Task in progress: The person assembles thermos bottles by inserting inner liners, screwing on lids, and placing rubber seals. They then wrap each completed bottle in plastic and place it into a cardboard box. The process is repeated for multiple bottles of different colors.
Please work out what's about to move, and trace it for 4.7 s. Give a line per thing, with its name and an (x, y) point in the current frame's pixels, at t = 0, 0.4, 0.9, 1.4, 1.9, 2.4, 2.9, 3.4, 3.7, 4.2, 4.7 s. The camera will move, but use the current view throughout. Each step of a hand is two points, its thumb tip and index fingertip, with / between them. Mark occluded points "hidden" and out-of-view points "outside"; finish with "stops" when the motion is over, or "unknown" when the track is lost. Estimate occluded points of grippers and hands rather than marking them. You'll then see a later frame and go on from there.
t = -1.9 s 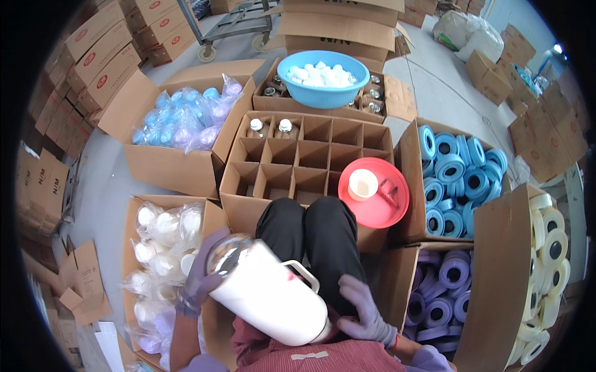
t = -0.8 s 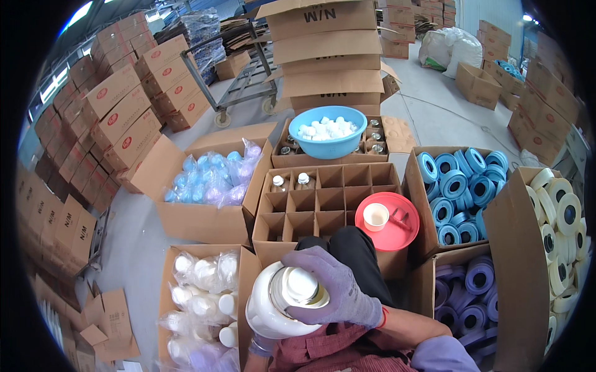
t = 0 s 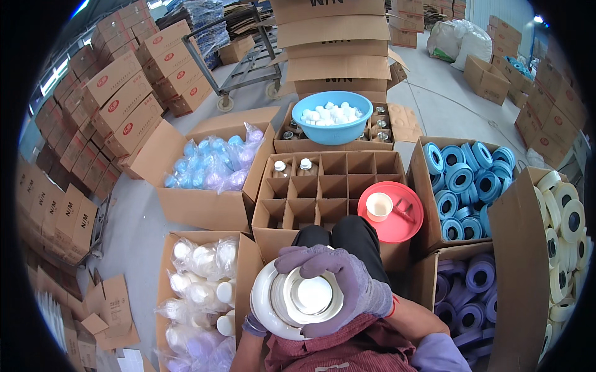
silver glass thermos liner: (314, 293) (330, 272) (334, 275) (337, 278) (330, 290) (330, 290) hidden hidden hidden hidden hidden
white thermos body with handle: (284, 299) (287, 290) (296, 274) (337, 300) (328, 311) (328, 311) (328, 311) (325, 314) (326, 308) (360, 327) (366, 312)
cream thermos base with black center: hidden hidden hidden hidden (367, 194) (299, 199) (325, 268) (317, 277) (323, 273) (408, 311) (427, 314)
left hand: (282, 295)/(278, 284) (281, 294)/(279, 286) (285, 255)/(279, 244) (339, 281)/(331, 271) (369, 241)/(355, 190) (306, 230)/(291, 200) (314, 307)/(321, 266) (299, 317)/(313, 281) (324, 311)/(321, 278) (341, 335)/(349, 314) (348, 323)/(359, 311)
right hand: (301, 326)/(300, 266) (315, 295)/(320, 238) (348, 321)/(349, 302) (545, 215)/(555, 205) (404, 207)/(401, 187) (328, 230)/(329, 189) (371, 230)/(360, 228) (341, 257)/(324, 249) (331, 253)/(314, 251) (399, 308)/(409, 287) (428, 265)/(399, 277)

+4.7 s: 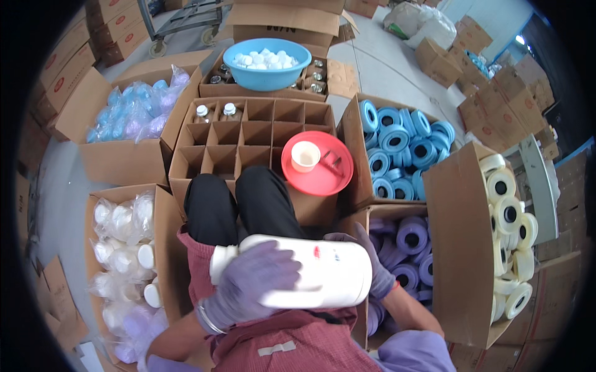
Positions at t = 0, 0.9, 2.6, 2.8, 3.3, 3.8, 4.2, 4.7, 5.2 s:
white thermos body with handle: (298, 272) (302, 252) (273, 281) (266, 279) (248, 299) (216, 287) (202, 193) (182, 156) (261, 270)
cream thermos base with black center: (363, 274) (355, 235) (299, 250) (298, 245) (277, 281) (218, 242) (152, 148) (112, 145) hidden
red-handled wrench tool: (333, 163) (333, 163) (304, 227) (311, 229) (306, 281) (316, 173) (332, 177) stops
white thermos cup cap: (304, 156) (304, 156) (304, 156) (304, 156) (304, 156) (304, 156) (301, 156) (277, 171) (261, 209)
left hand: (280, 286)/(290, 271) (257, 253)/(263, 240) (268, 316)/(248, 278) (279, 327)/(246, 281) (211, 284)/(223, 272) (181, 285)/(189, 285) (164, 220)/(165, 238) (163, 201)/(182, 196) (231, 262)/(237, 238)
right hand: (362, 222)/(330, 233) (355, 223)/(336, 199) (302, 247)/(299, 242) (296, 234)/(300, 239) (309, 283)/(286, 272) (316, 184)/(319, 178) (294, 171)/(308, 140) (264, 177)/(270, 142) (232, 184)/(239, 186)

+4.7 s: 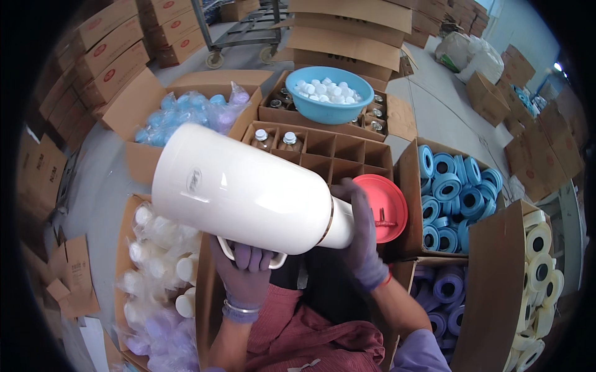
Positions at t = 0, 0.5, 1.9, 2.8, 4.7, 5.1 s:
white thermos body with handle: (244, 193) (309, 310) (305, 300) (306, 300) hidden hidden
white thermos cup cap: (339, 223) (315, 256) (311, 249) (316, 239) hidden hidden
clear plastic bag: hidden (144, 275) (266, 136) (294, 292) hidden hidden
white thermos body with handle: hidden (183, 312) (183, 312) (183, 312) (180, 302) (174, 256)
white thermos cup cap: (186, 304) (186, 304) (186, 304) (186, 304) (179, 290) (234, 229)
left hand: (219, 235)/(240, 234) (278, 301)/(289, 280) (268, 184)/(267, 175) (266, 306)/(267, 283) (158, 313)/(155, 308) (157, 274)/(156, 260)
right hand: (327, 229)/(336, 193) (292, 228)/(297, 229) (290, 201)/(284, 140) (348, 352)/(344, 345) (182, 306)/(171, 277) (239, 259)/(223, 206)

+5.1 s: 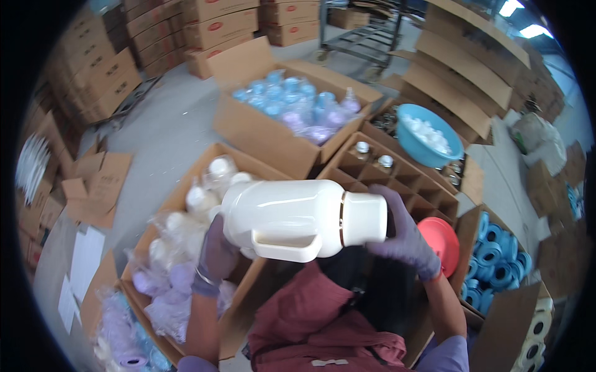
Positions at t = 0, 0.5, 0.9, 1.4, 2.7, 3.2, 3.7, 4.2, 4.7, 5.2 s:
white thermos body with handle: (284, 219) (389, 241) (391, 269) (393, 261) (317, 284) (323, 257) (335, 246) (359, 262) (369, 288) (371, 280)
white thermos cup cap: (365, 219) (451, 243) (433, 248) stops
silver glass thermos liner: (383, 166) (383, 166) (383, 166) (387, 164) (364, 296) (375, 265) (391, 238) (388, 256) (386, 271) (383, 273)
left hand: (240, 228)/(240, 214) (368, 183)/(375, 183) (387, 237)/(390, 244) (379, 182)/(382, 181) (296, 279)/(302, 251) (314, 276)/(310, 246) (327, 267)/(324, 241) (372, 260)/(382, 235) (382, 271)/(389, 268) (372, 273)/(385, 266)
right hand: (364, 245)/(365, 195) (443, 259)/(463, 230) (402, 201)/(407, 190) (386, 171)/(393, 157) (377, 331)/(395, 258) (373, 276)/(407, 234) (391, 252)/(427, 211) (369, 328)/(390, 303) (517, 352)/(525, 351) (524, 342)/(537, 340)

